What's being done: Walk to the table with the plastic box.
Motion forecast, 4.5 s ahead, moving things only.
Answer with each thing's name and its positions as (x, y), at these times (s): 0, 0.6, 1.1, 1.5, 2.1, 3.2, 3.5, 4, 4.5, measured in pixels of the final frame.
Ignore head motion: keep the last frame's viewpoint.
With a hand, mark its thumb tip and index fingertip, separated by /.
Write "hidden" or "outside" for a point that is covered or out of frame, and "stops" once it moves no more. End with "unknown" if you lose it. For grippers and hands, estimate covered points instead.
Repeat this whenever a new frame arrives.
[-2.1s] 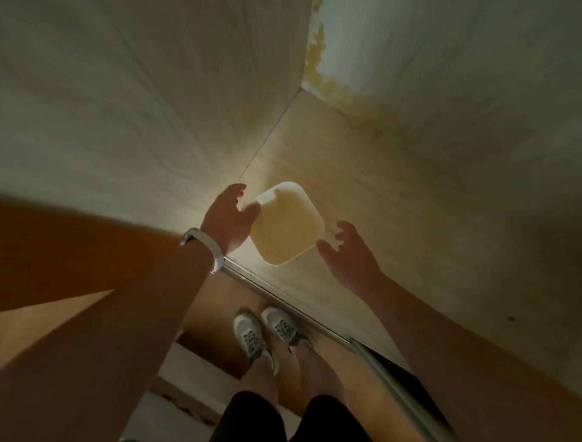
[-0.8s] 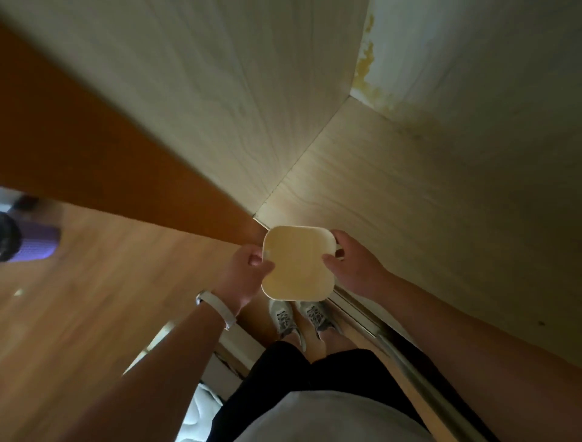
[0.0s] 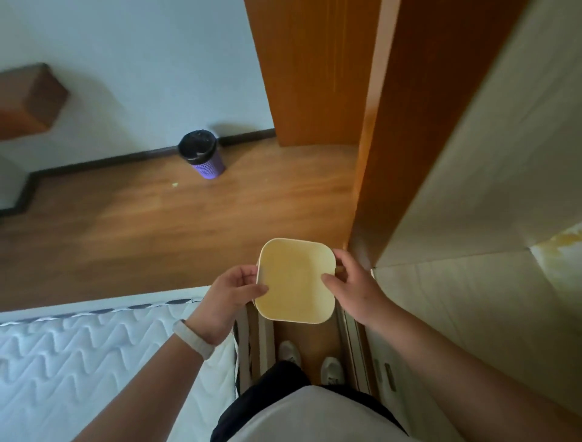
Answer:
cream plastic box: (295, 281) (177, 232) (101, 191) (84, 151) (123, 69) outside outside outside outside
left hand: (265, 290)/(266, 276) (147, 249)/(155, 238) (78, 214)/(86, 208) (64, 175)/(68, 167) (107, 80)/(111, 83) outside outside outside outside
right hand: (321, 272)/(323, 251) (199, 219)/(197, 198) (120, 192)/(122, 157) (108, 157)/(97, 118) (146, 66)/(136, 46) outside outside outside outside

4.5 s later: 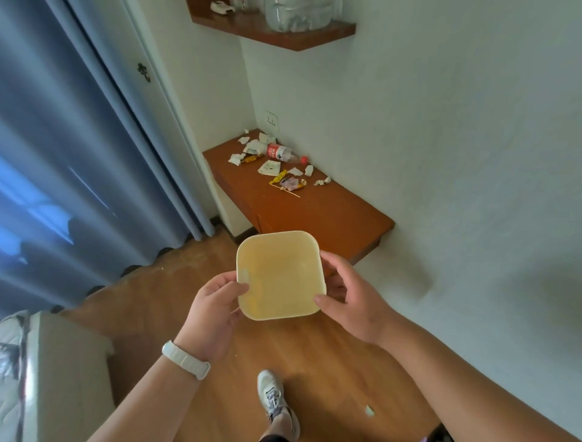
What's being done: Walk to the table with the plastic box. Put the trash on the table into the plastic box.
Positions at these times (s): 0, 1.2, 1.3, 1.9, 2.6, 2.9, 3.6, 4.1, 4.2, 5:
cream plastic box: (281, 275) (225, 172) (226, 167) (243, 151) (253, 149) (251, 151) (253, 146) stops
pink snack wrapper: (292, 183) (292, 183) (292, 183) (292, 183) (292, 183) (288, 183) (286, 144) (258, 151) (252, 153) (251, 151)
left hand: (244, 287)/(251, 280) (206, 181)/(209, 180) (207, 176)/(211, 175) (227, 157)/(231, 157) (237, 148)/(240, 152) (237, 150)/(239, 154) (238, 145)/(240, 147) (240, 143)/(241, 143) stops
right hand: (311, 294)/(315, 249) (240, 178)/(244, 156) (240, 171)/(245, 150) (256, 154)/(262, 140) (287, 170)/(295, 170) (289, 183)/(293, 178) (286, 143)/(290, 143) (262, 144)/(267, 139) (271, 147)/(277, 143) (295, 183)/(298, 184)

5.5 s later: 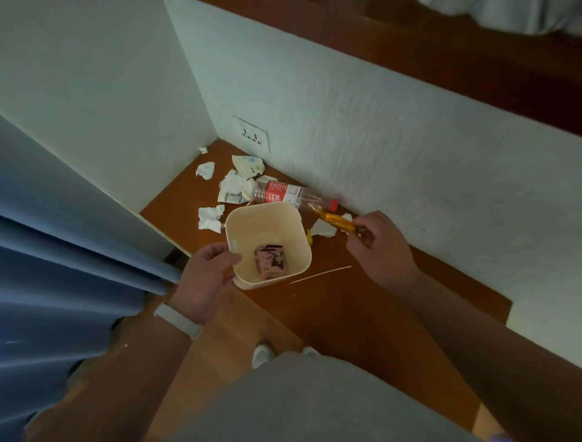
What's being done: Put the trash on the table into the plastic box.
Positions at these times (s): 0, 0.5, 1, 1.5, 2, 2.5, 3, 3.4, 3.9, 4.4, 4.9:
cream plastic box: (268, 244) (282, 236) (259, 243) (250, 248) (251, 245) (259, 250) (253, 248) (266, 242) (274, 241) (273, 243) (262, 236)
pink snack wrapper: (270, 261) (282, 251) (259, 256) (252, 261) (251, 258) (256, 263) (251, 259) (265, 253) (273, 253) (269, 255) (259, 245)
orange candy wrapper: (337, 221) (310, 258) (276, 265) (271, 269) (269, 268) (274, 273) (267, 270) (281, 264) (290, 265) (285, 267) (275, 262)
thin wooden stick: (321, 274) (321, 274) (321, 274) (318, 274) (314, 235) (285, 250) (267, 260) (294, 245) (313, 244) (296, 256) (276, 240)
twisted white tissue scrap: (379, 240) (379, 240) (379, 240) (379, 240) (379, 240) (379, 240) (379, 240) (374, 246) (370, 252) (325, 228) (269, 252)
left hand: (239, 255)/(239, 247) (254, 244)/(255, 235) (231, 256)/(230, 249) (219, 263)/(220, 254) (221, 255)/(222, 248) (229, 262)/(228, 253) (226, 259)/(225, 252) (237, 252)/(237, 244) (244, 250)/(245, 241) (244, 250)/(243, 241) (235, 244)/(236, 236)
right hand: (349, 236)/(349, 229) (313, 261)/(311, 249) (329, 275)/(325, 261) (332, 279)/(335, 280) (337, 242)/(340, 245) (292, 233)/(292, 232) (310, 241)/(312, 238) (372, 254)/(377, 233) (371, 254)/(370, 250) (323, 233)/(323, 226) (267, 254)/(268, 238)

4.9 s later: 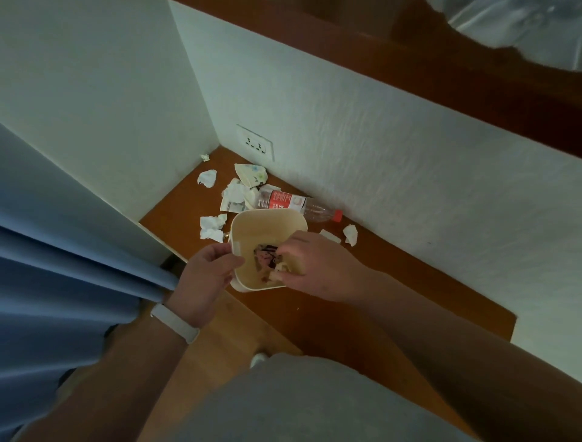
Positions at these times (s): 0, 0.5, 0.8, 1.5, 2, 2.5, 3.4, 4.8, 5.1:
cream plastic box: (268, 250) (253, 248) (252, 246) (264, 253) (248, 247) (230, 240) (236, 228) (222, 234) (232, 233)
pink snack wrapper: (266, 259) (251, 258) (252, 255) (260, 262) (241, 254) (225, 247) (232, 235) (216, 243) (226, 237)
orange candy wrapper: (282, 276) (272, 270) (271, 268) (279, 276) (261, 270) (242, 264) (249, 250) hidden (242, 254)
thin wooden stick: (282, 267) (269, 261) (270, 259) (278, 267) (261, 261) (243, 256) (250, 244) hidden (246, 250)
twisted white tissue scrap: (278, 268) (259, 257) (260, 253) (266, 266) (243, 259) (221, 253) (229, 237) (209, 248) (222, 242)
small crumpled white tissue: (350, 235) (350, 235) (347, 237) (325, 240) (247, 271) (210, 270) (217, 256) hidden hidden
yellow candy wrapper: (309, 256) (309, 256) (309, 256) (309, 256) (309, 256) (309, 256) (306, 271) (224, 263) (221, 263)
left hand: (242, 258)/(242, 250) (224, 260)/(223, 252) (222, 260)/(222, 251) (233, 262)/(233, 253) (219, 257)/(221, 248) (200, 250)/(201, 240) (207, 239)/(209, 229) (198, 244)/(201, 234) (205, 243)/(206, 232)
right hand: (275, 269)/(275, 253) (341, 251)/(339, 229) (349, 252)/(344, 234) (321, 247)/(328, 238) (241, 274)/(243, 253) (305, 253)/(307, 242) (312, 270)/(306, 257) (224, 258)/(222, 250) (303, 242)/(301, 230)

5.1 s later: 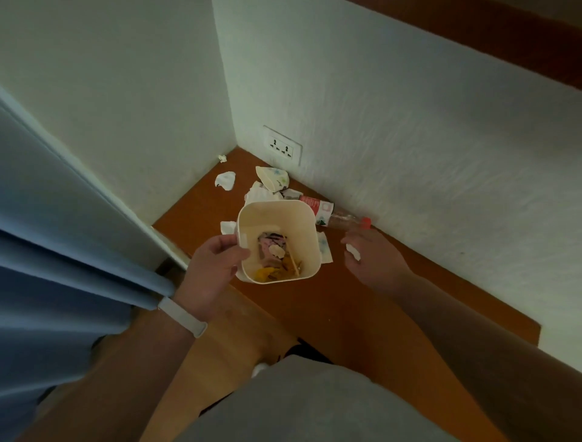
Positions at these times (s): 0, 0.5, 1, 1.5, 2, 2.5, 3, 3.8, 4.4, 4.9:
cream plastic box: (278, 242) (292, 234) (298, 241) (273, 253) (253, 255) (249, 250) (255, 247) (249, 266) (231, 260) (200, 247)
pink snack wrapper: (272, 246) (287, 237) (293, 246) (266, 257) (246, 259) (243, 254) (249, 251) (241, 257) (234, 262) (207, 247)
orange candy wrapper: (289, 264) (305, 254) (312, 263) (290, 269) (269, 275) (266, 267) (272, 267) hidden hidden hidden
thin wooden stick: (293, 260) (306, 248) (313, 256) (291, 262) (270, 268) (265, 262) (271, 260) (260, 268) (250, 275) (225, 255)
twisted white tissue scrap: (277, 252) (292, 241) (298, 250) (275, 257) (252, 263) (249, 258) (255, 255) hidden hidden hidden
yellow candy wrapper: (266, 273) (283, 264) (289, 273) (267, 287) (241, 291) (239, 286) (243, 283) (229, 292) (217, 299) (193, 288)
flat white tissue scrap: (353, 252) (354, 248) (352, 257) (278, 265) (248, 283) (248, 277) (253, 274) (238, 300) hidden hidden
flattened paper cup: (325, 248) (325, 248) (325, 248) (325, 248) (325, 248) (308, 247) (315, 243) (249, 271) (225, 271) (199, 258)
left hand: (249, 252)/(248, 240) (261, 244)/(260, 233) (266, 252)/(266, 241) (248, 264)/(244, 253) (224, 270)/(222, 260) (221, 269)/(220, 261) (228, 263)/(224, 256) (225, 280)/(221, 267) (203, 273)/(202, 265) (167, 270)/(169, 261)
right hand: (346, 252)/(341, 238) (359, 263)/(355, 248) (358, 260)/(352, 255) (289, 264)/(277, 259) (317, 249)/(319, 240) (307, 251)/(324, 235) (319, 238)/(321, 234) (246, 266)/(248, 252) (295, 246)/(296, 241) (266, 244)/(256, 223)

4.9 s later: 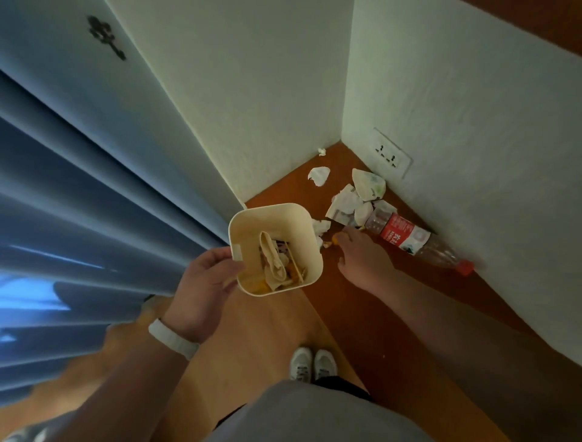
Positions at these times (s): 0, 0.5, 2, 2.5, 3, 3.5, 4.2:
cream plastic box: (276, 250) (268, 246) (271, 248) (258, 252) (260, 261) (279, 259) (284, 267)
pink snack wrapper: (281, 252) (273, 249) (258, 249) (247, 253) (248, 262) (265, 259) hidden
flattened paper cup: (272, 260) (265, 257) (279, 245) (265, 249) (266, 256) (283, 251) (301, 248)
orange candy wrapper: (336, 240) (335, 257) (275, 268) (265, 270) (266, 281) (281, 280) (273, 302)
large crumpled white tissue: (321, 229) (321, 229) (321, 229) (308, 232) (316, 249) (344, 238) (275, 278)
left hand: (242, 263)/(246, 254) (233, 261)/(238, 251) (239, 263)/(242, 254) (228, 269)/(230, 258) (229, 278)/(231, 269) (247, 272)/(249, 264) (257, 281)/(259, 271)
right hand: (339, 256)/(335, 231) (344, 261)/(340, 252) (332, 231)/(334, 226) (315, 252)/(310, 225) (325, 251)/(320, 241) (350, 243)/(349, 241) (285, 287)/(280, 271)

